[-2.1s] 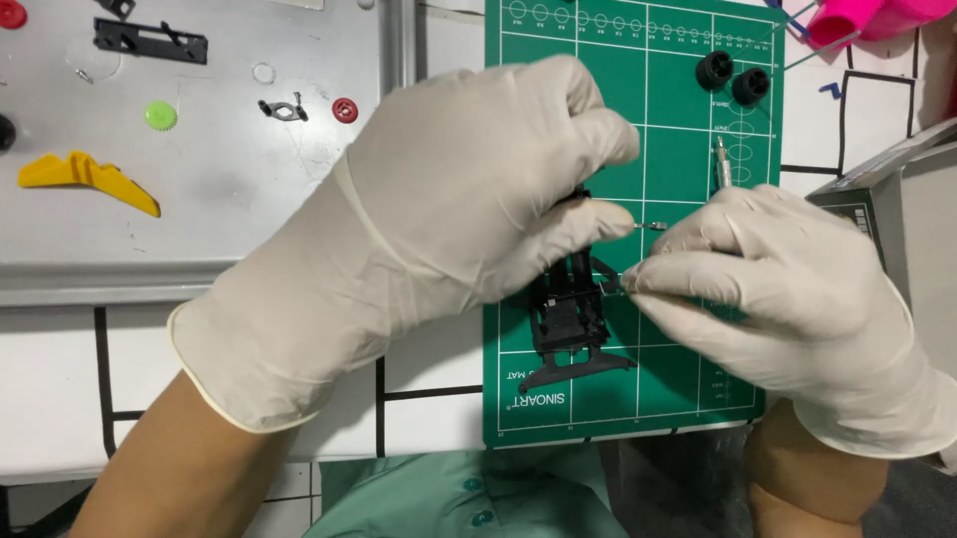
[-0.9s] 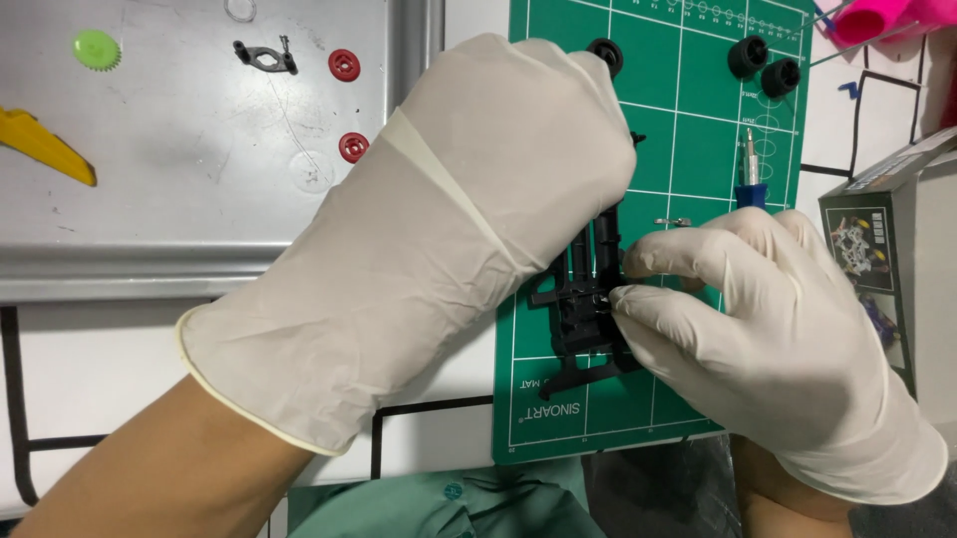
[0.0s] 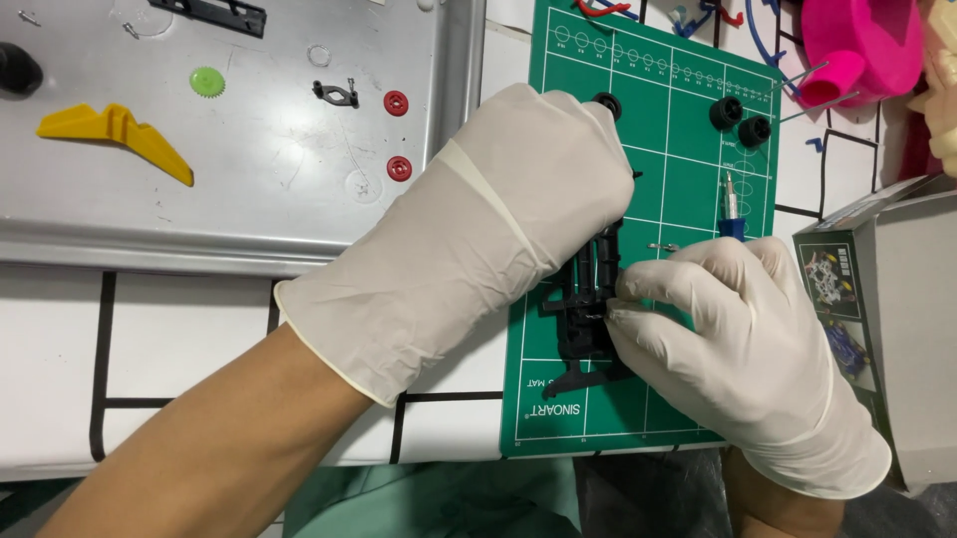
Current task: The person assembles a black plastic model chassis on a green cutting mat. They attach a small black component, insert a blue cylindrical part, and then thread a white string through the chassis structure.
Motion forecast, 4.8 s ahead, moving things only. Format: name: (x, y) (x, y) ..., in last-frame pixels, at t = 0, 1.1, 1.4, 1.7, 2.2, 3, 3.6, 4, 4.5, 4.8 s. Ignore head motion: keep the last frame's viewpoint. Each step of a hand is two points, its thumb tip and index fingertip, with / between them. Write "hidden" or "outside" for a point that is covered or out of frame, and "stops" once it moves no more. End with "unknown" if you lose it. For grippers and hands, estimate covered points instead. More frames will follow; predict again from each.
left hand: (517, 150)/(544, 182) (543, 159)/(546, 193) (531, 159)/(544, 195) (530, 160)/(543, 198) (528, 150)/(540, 190) (528, 160)/(541, 191) (525, 155)/(539, 190) (523, 159)/(540, 191) (525, 155)/(539, 190) (522, 163)/(542, 191)
right hand: (610, 291)/(624, 315) (619, 330)/(618, 318) (605, 334)/(610, 317) (601, 334)/(593, 327) (617, 341)/(606, 332) (615, 360)/(595, 332) (629, 340)/(624, 272) (618, 339)/(614, 290) (592, 323)/(602, 284) (592, 317)/(603, 290)

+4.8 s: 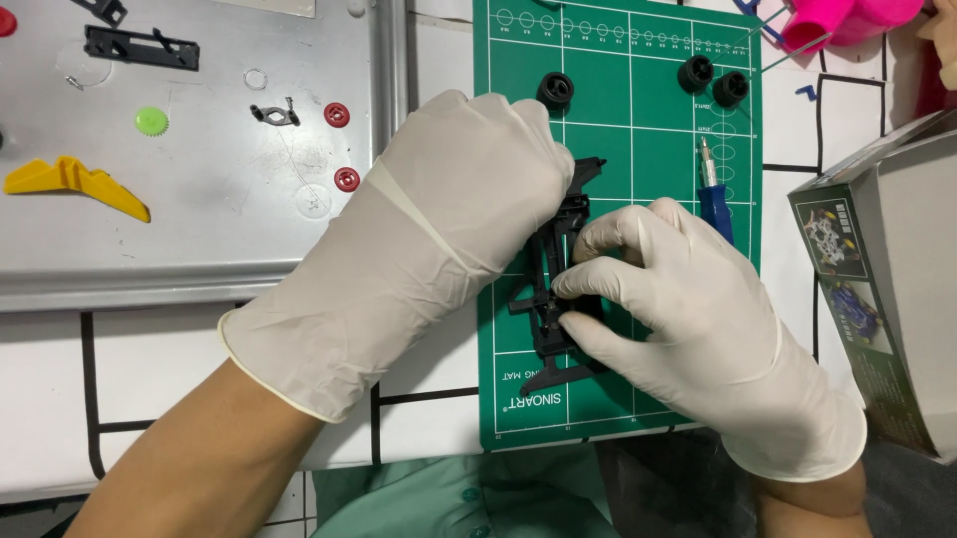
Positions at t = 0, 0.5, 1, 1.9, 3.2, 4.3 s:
small metal contact strip: hidden hidden hidden (624, 220) hidden (589, 188)
left hand: (473, 157)/(500, 183) (482, 158)/(502, 180) (480, 158)/(499, 180) (547, 175)/(505, 177) (646, 205)/(668, 183) (560, 193)/(598, 180)
right hand: (561, 308)/(567, 280) (559, 309)/(557, 278) (566, 312)/(556, 271) (652, 234)/(646, 201) (620, 225)/(678, 156) (602, 187)/(612, 174)

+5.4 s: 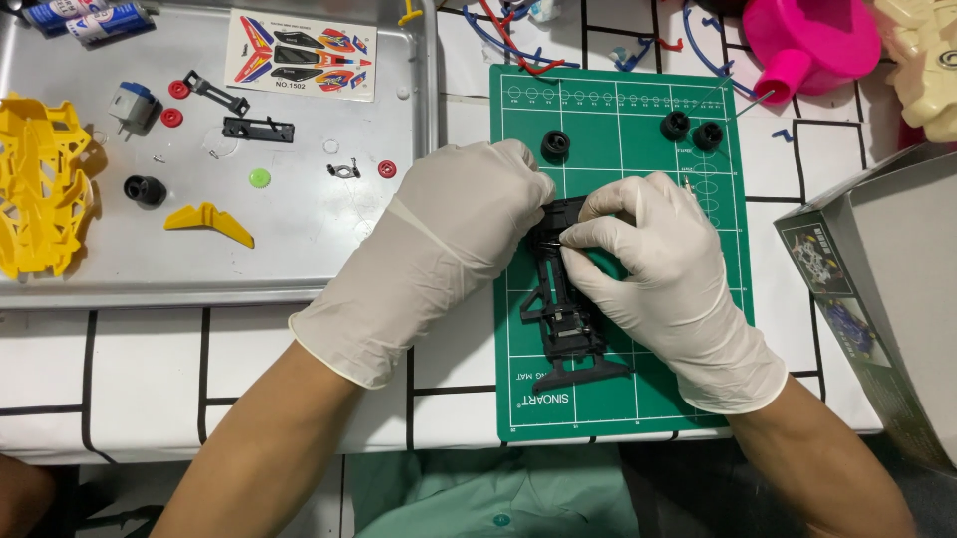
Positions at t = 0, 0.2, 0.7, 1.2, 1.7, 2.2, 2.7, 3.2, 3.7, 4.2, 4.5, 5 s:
left hand: (503, 209)/(506, 225) (506, 204)/(503, 225) (533, 230)/(515, 222) (536, 231)/(516, 222) (544, 229)/(524, 219) (540, 231)/(525, 221) (546, 232)/(525, 217) (539, 234)/(523, 224) (539, 238)/(526, 218) (542, 234)/(525, 220) (551, 238)/(526, 223) (543, 236)/(526, 222)

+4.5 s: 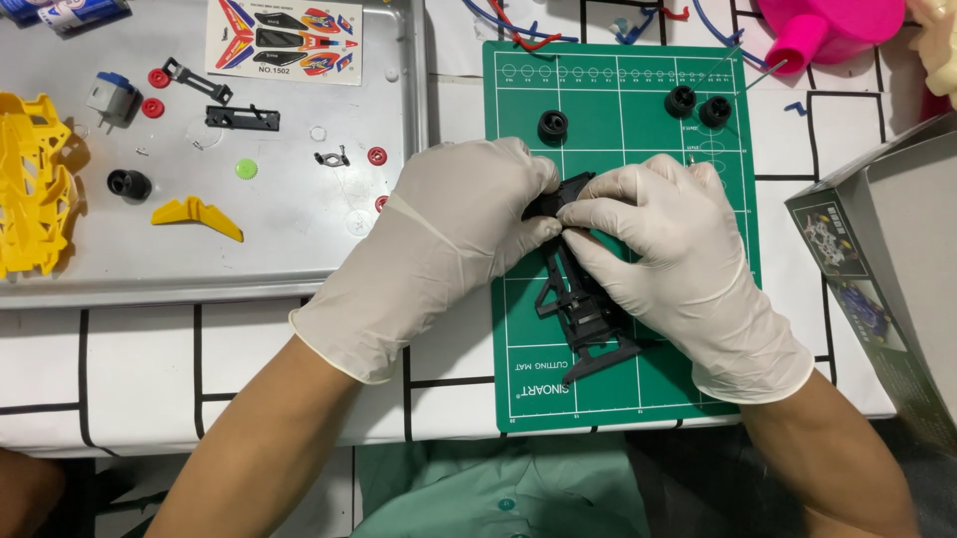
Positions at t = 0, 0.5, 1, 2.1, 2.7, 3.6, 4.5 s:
right hand: (568, 224)/(564, 213) (579, 221)/(575, 217) (576, 221)/(573, 220) (575, 217)/(572, 214) (589, 212)/(577, 204) (574, 229)/(572, 216) (586, 221)/(579, 212)

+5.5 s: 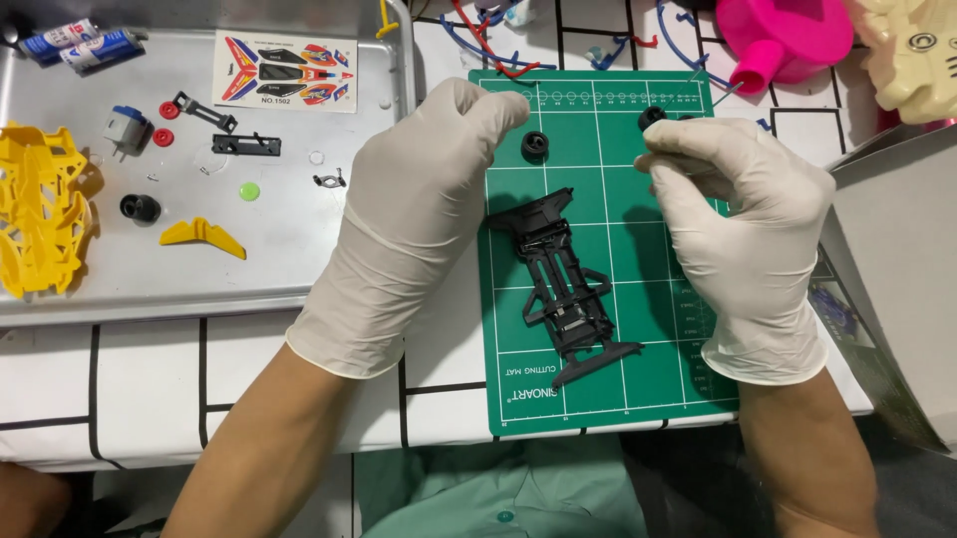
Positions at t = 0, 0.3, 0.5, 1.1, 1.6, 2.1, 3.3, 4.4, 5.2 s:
small silver motor with blue cap: (127, 127) (127, 127) (127, 127) (127, 127) (127, 127) (127, 127) hidden (280, 107) hidden
left hand: (449, 161)/(512, 103) (442, 160)/(500, 89) (491, 105)/(510, 102) (477, 107)/(474, 111) (497, 106)/(446, 152) (490, 105)/(444, 155) (150, 136)/(114, 74) (281, 152)/(272, 39) (309, 65)/(313, 99)
right hand: (655, 160)/(656, 131) (756, 115)/(743, 84) (772, 96)/(767, 67) (755, 93)/(757, 63) (747, 87)/(758, 62) (749, 95)/(746, 70) (719, 115)/(718, 73) (716, 120)/(712, 95) (694, 124)/(687, 97)

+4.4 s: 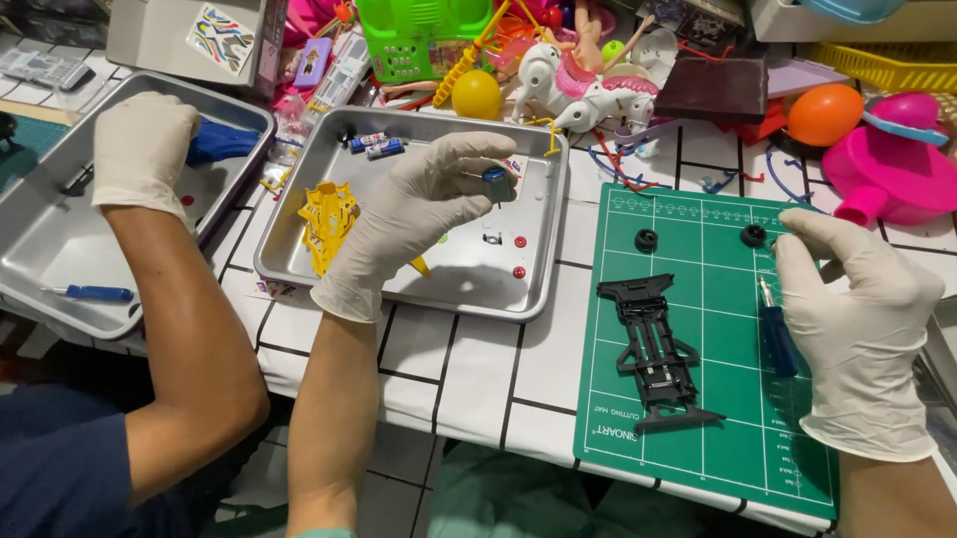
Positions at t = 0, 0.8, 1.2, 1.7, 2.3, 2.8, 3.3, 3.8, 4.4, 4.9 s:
small silver motor with blue cap: (498, 182) hidden hidden hidden hidden (676, 257) (689, 249) (699, 252) stops
tiny white pinion gear: hidden hidden hidden hidden (729, 278) (744, 257) (734, 260) (726, 264) (727, 264) (741, 261)
left hand: (490, 205)/(507, 149) (507, 165)/(501, 184) (535, 176)/(535, 179) (715, 282)/(724, 267) (734, 283)/(746, 280) (669, 260)/(714, 229) (711, 265)/(714, 230) (723, 270)/(727, 231) (721, 256)/(720, 230) (724, 276)/(725, 234)
right hand: (798, 232)/(793, 213) (778, 232)/(773, 213) (778, 237)/(768, 219) (723, 281)/(745, 248) (722, 271)/(740, 266) (746, 253)/(747, 249) (730, 262)/(735, 251) (711, 272)/(728, 253) (711, 270)/(728, 256) (723, 268)/(747, 253)

